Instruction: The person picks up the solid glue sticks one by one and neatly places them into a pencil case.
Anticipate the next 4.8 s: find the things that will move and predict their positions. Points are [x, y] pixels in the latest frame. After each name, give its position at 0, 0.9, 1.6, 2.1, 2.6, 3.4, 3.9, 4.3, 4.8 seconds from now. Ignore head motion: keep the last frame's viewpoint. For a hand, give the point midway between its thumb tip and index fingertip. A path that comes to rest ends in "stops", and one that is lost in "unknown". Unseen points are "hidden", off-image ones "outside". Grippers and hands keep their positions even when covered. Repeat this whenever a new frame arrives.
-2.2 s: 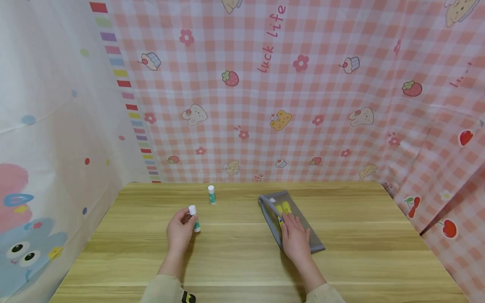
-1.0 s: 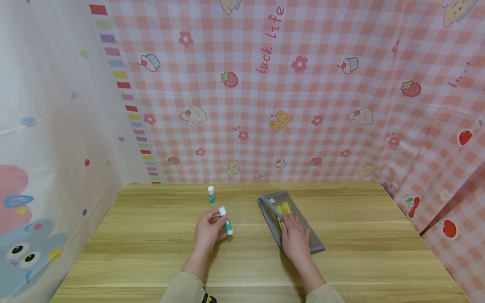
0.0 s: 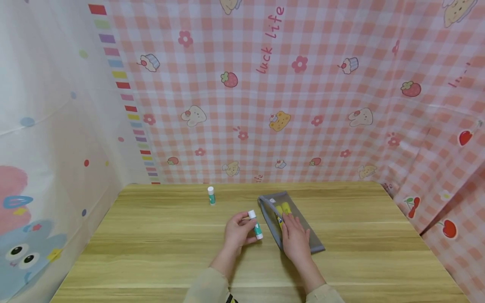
white and teal glue stick: [255, 225] [269, 224] [273, 226] [273, 227] [278, 225] stops
left hand: [253, 214] [265, 214] [271, 216] [271, 217] [271, 218] [268, 216] [257, 213] [250, 209] [246, 205]

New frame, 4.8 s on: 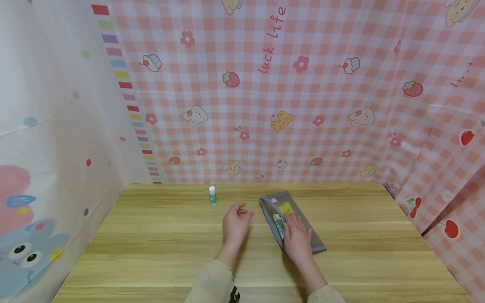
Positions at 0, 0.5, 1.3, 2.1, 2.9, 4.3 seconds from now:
left hand: [248, 205] [245, 202] [235, 197] [213, 195] [206, 194] [213, 189]

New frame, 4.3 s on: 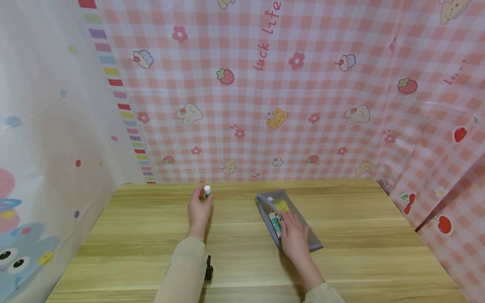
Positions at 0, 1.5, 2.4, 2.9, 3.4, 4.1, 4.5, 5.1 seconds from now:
white and teal glue stick: [208, 194] [215, 198] [231, 203] [241, 208] [250, 212] [261, 219] [266, 222] [268, 225]
left hand: [208, 189] [215, 194] [230, 195] [239, 199] [248, 203] [259, 211] [262, 214] [266, 216]

